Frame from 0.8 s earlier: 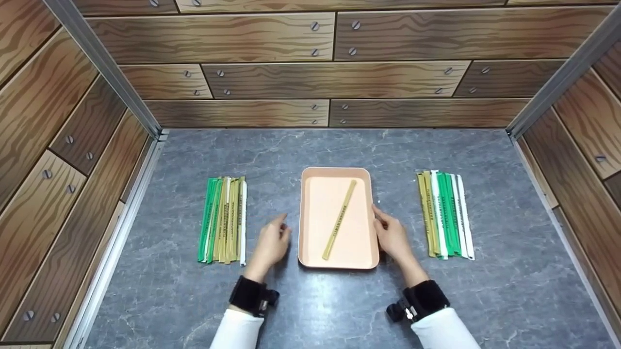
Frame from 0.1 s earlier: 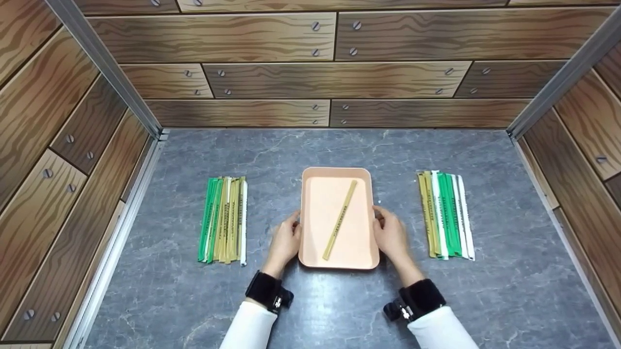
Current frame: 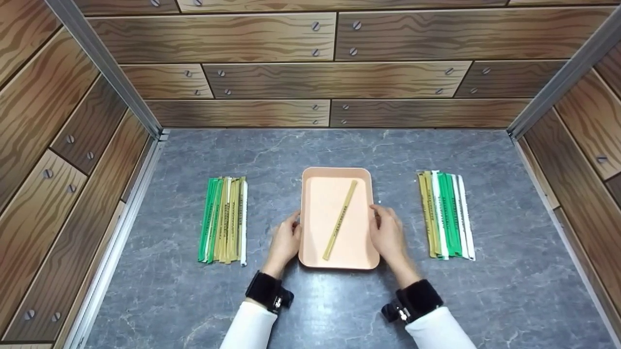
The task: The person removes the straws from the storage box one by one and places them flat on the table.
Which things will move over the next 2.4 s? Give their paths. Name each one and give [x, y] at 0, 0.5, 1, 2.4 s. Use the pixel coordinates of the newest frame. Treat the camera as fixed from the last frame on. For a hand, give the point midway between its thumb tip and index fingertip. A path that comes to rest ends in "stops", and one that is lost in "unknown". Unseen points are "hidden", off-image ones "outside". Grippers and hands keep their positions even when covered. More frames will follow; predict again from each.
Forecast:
gold paper-wrapped straw: [340, 220] [340, 220] [342, 222] [380, 204]
right hand: [378, 214] [347, 226] [344, 234] [392, 213]

